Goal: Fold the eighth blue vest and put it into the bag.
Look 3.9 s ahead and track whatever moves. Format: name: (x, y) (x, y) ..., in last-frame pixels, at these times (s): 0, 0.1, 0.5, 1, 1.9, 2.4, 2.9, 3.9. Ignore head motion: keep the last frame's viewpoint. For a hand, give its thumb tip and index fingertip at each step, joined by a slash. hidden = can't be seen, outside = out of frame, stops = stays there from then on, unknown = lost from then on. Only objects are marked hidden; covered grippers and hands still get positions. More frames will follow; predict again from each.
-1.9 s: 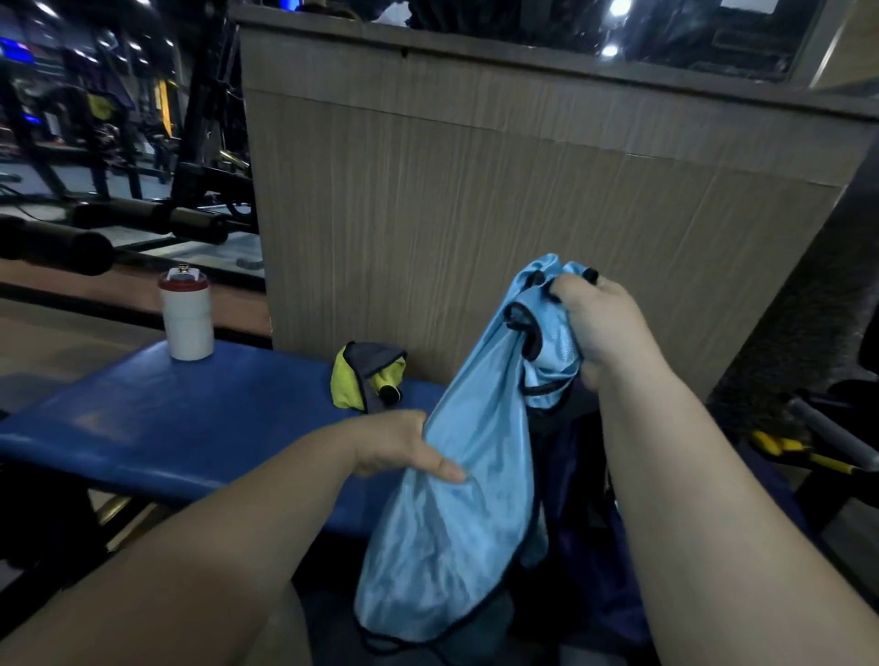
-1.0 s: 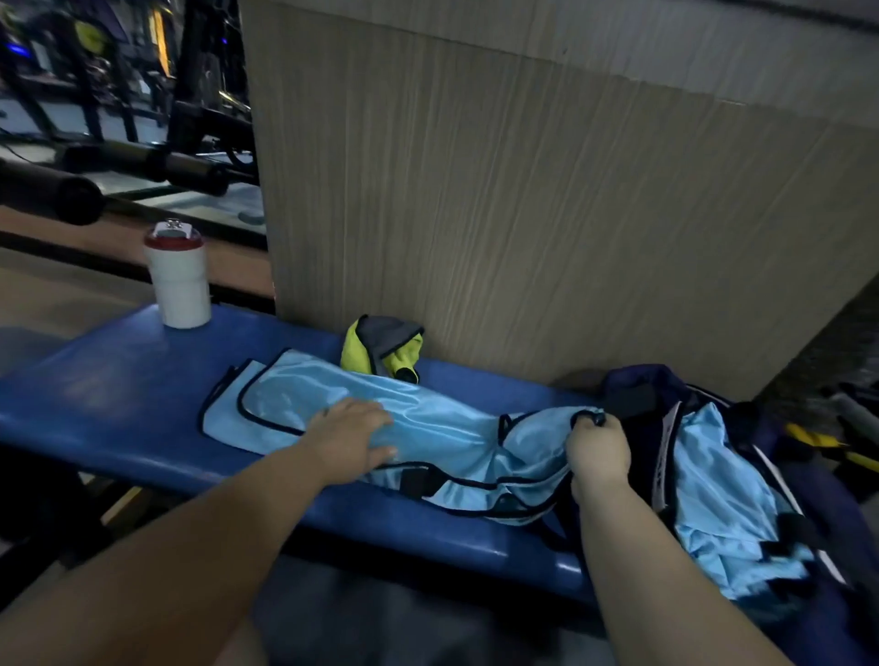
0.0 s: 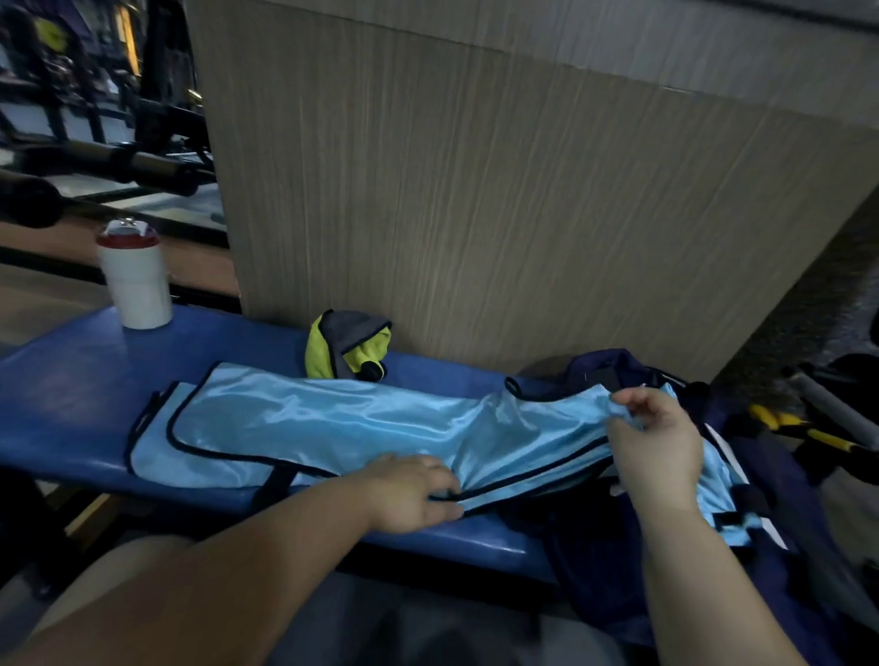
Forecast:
light blue vest with black trim: (385, 437) (387, 438) (375, 440) (369, 440) (310, 432) (310, 443) (311, 431) (315, 437)
left hand: (462, 507)/(461, 490) (469, 482)/(447, 484) (519, 474)/(524, 422) (538, 497)/(544, 411) (400, 432)/(394, 414) (371, 402)/(353, 382) (420, 446)/(430, 424) (424, 489)/(424, 445)
right hand: (611, 419)/(608, 398) (602, 441)/(608, 409) (581, 447)/(603, 428) (587, 440)/(588, 412) (437, 449)/(430, 411) (409, 493)/(421, 429) (419, 484)/(407, 469) (452, 470)/(475, 475)

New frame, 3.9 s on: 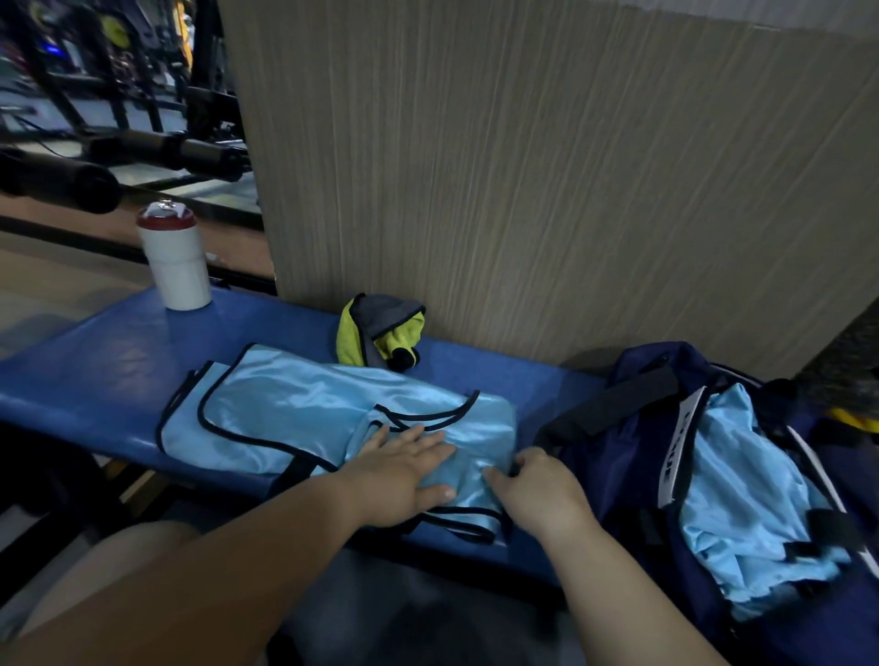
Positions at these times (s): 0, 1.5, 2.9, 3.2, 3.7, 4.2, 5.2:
light blue vest with black trim: (341, 426) (428, 434) (419, 452) (419, 459) (409, 459) (420, 444) (448, 413)
left hand: (452, 486)/(454, 438) (407, 401)/(414, 396) (448, 452)/(439, 419) (450, 487)/(439, 423) (358, 432)/(307, 408) (370, 387)/(371, 388) (375, 358)/(362, 323)
right hand: (483, 468)/(508, 473) (406, 453)/(414, 390) (508, 508)/(502, 502) (488, 517)/(495, 513) (459, 471)/(483, 431) (485, 463)/(470, 412) (509, 418)/(519, 378)

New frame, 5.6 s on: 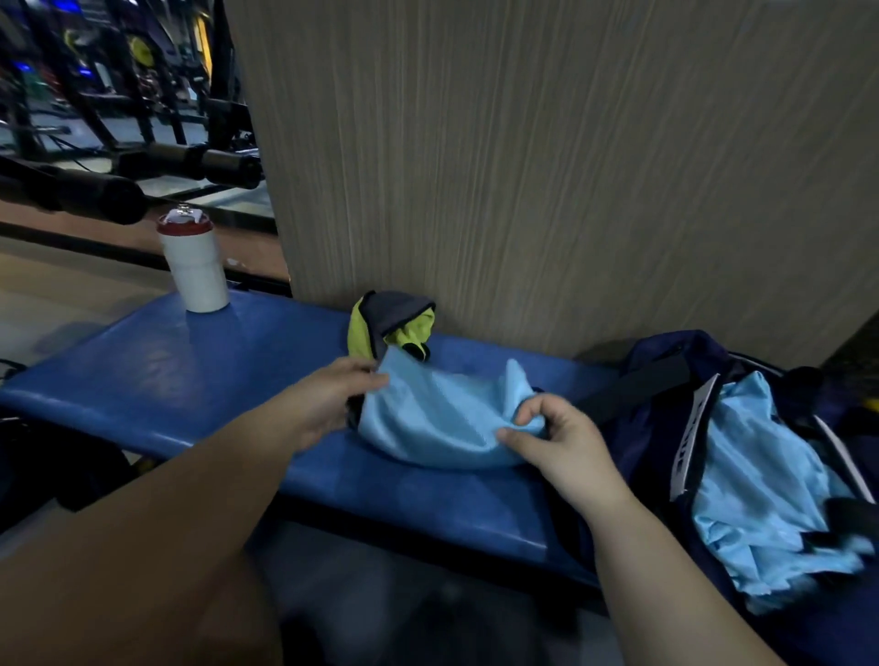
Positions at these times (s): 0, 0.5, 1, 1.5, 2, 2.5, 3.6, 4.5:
light blue vest with black trim: (446, 415) (457, 450) (462, 460) (464, 481) (517, 445) (735, 405) (763, 430) (771, 466)
left hand: (389, 382)/(388, 371) (389, 406)/(387, 376) (463, 455)/(449, 419) (462, 448)/(457, 404) (486, 387)/(499, 404) (693, 359)/(679, 343) (710, 391)/(687, 358) (754, 438)/(749, 386)
right hand: (491, 434)/(516, 429) (509, 469)/(530, 478) (485, 444)/(495, 408) (480, 466)/(474, 433) (536, 434)/(527, 387) (767, 415)/(779, 345) (738, 420)/(748, 364) (803, 436)/(773, 392)

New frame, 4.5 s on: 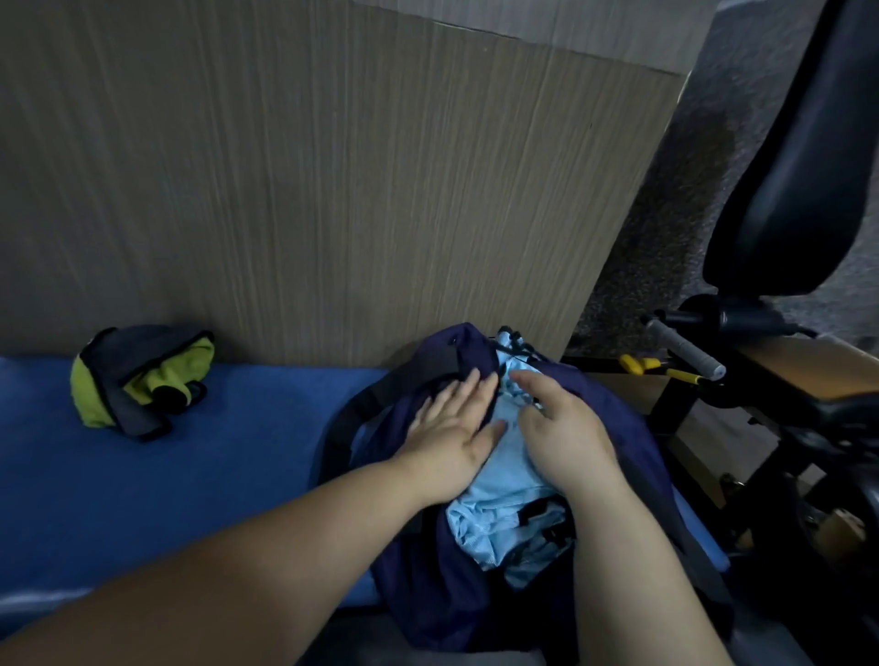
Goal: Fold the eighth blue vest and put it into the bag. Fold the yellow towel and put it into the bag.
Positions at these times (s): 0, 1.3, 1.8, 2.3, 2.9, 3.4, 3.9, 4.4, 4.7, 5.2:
light blue vest with black trim: (514, 439) (521, 418) stops
yellow and gray towel: (143, 378) (143, 376) (222, 442) (212, 463) (232, 478) (180, 441) (106, 405) (137, 508) (112, 518) (140, 384)
left hand: (498, 417)/(494, 371) (136, 411)/(142, 402) (183, 482)/(183, 490) (142, 507)/(141, 450) (217, 453)/(227, 398) (118, 320)/(124, 342) outside (7, 539)/(44, 461) outside/(26, 482) outside
right hand: (527, 408)/(509, 373) (266, 447)/(268, 416) (227, 464)/(246, 392) (245, 456)/(262, 433) (235, 406)/(226, 405) (267, 455)/(305, 456) (319, 402)/(329, 416) (262, 428)/(283, 406) (217, 565)/(251, 472) (307, 434)/(281, 416)

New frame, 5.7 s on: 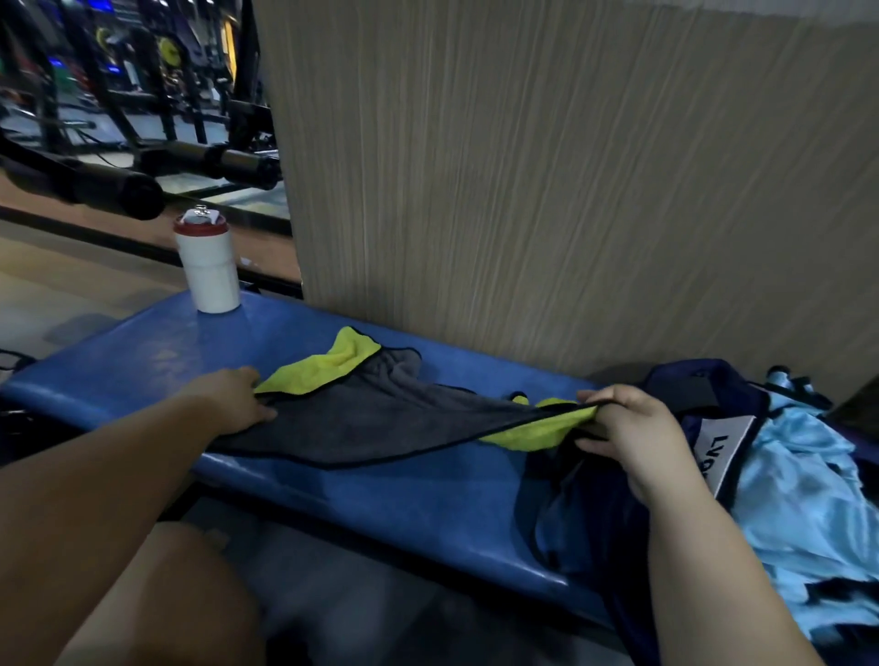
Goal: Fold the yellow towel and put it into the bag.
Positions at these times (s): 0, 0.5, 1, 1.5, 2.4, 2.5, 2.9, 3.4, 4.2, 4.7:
yellow and gray towel: (391, 409) (453, 427) (467, 464) (480, 462) (532, 425) (532, 420) (498, 391) (485, 364) (456, 373) (456, 364)
left hand: (273, 404)/(256, 377) (381, 349)/(398, 349) (492, 408)/(520, 381) (517, 445)/(508, 379) (407, 404)/(408, 385) (406, 424)/(417, 375) (383, 309)/(384, 288) (369, 220)/(383, 233) (361, 196)/(353, 201) (364, 239)/(372, 244)
right hand: (596, 414)/(581, 405) (573, 401)/(563, 394) (499, 435)/(497, 423) (529, 403)/(545, 401) (660, 364)/(687, 367) (660, 365)/(687, 358) (644, 352)/(642, 335) (661, 307)/(675, 300) (620, 283)/(629, 268) (591, 302)/(590, 296)

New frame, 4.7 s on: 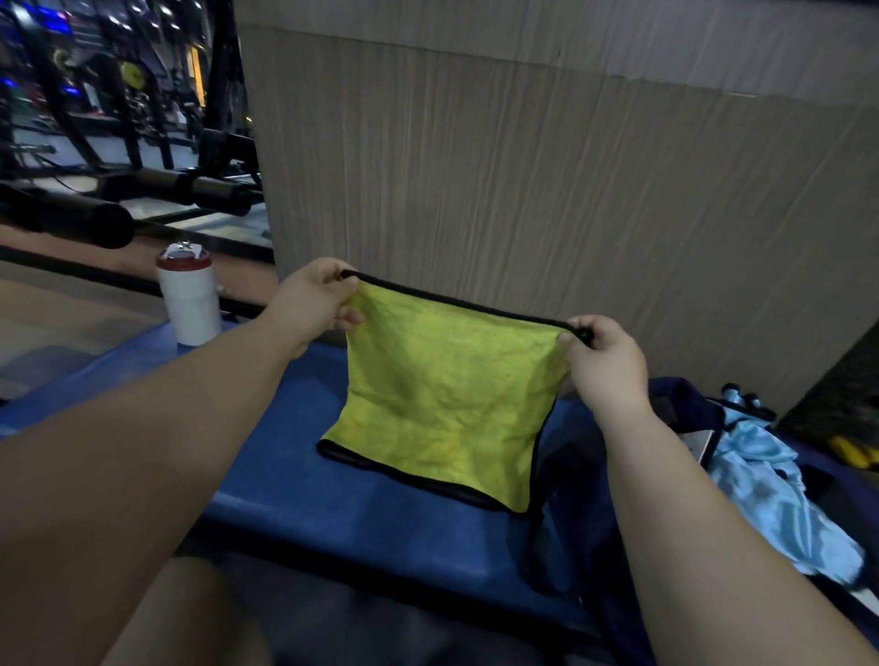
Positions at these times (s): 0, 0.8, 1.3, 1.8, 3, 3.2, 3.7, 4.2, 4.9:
yellow and gray towel: (442, 391) (449, 356) (434, 464) (431, 417) (420, 455) (420, 455) (413, 455) (410, 461) (446, 466)
left hand: (352, 276)/(360, 281) (349, 198)/(358, 211) (363, 331)/(360, 337) (353, 315)/(359, 310) (412, 461)/(405, 419) (410, 468)/(383, 415) (334, 437)/(311, 451) (346, 387)/(336, 377) (483, 470)/(488, 447)
right hand: (563, 330)/(561, 325) (608, 282)/(612, 278) (549, 360)/(549, 358) (546, 362)/(547, 358) (439, 460)/(451, 431) (436, 469)/(460, 432) (438, 480)/(459, 436) (436, 477)/(438, 458) (504, 452)/(513, 452)

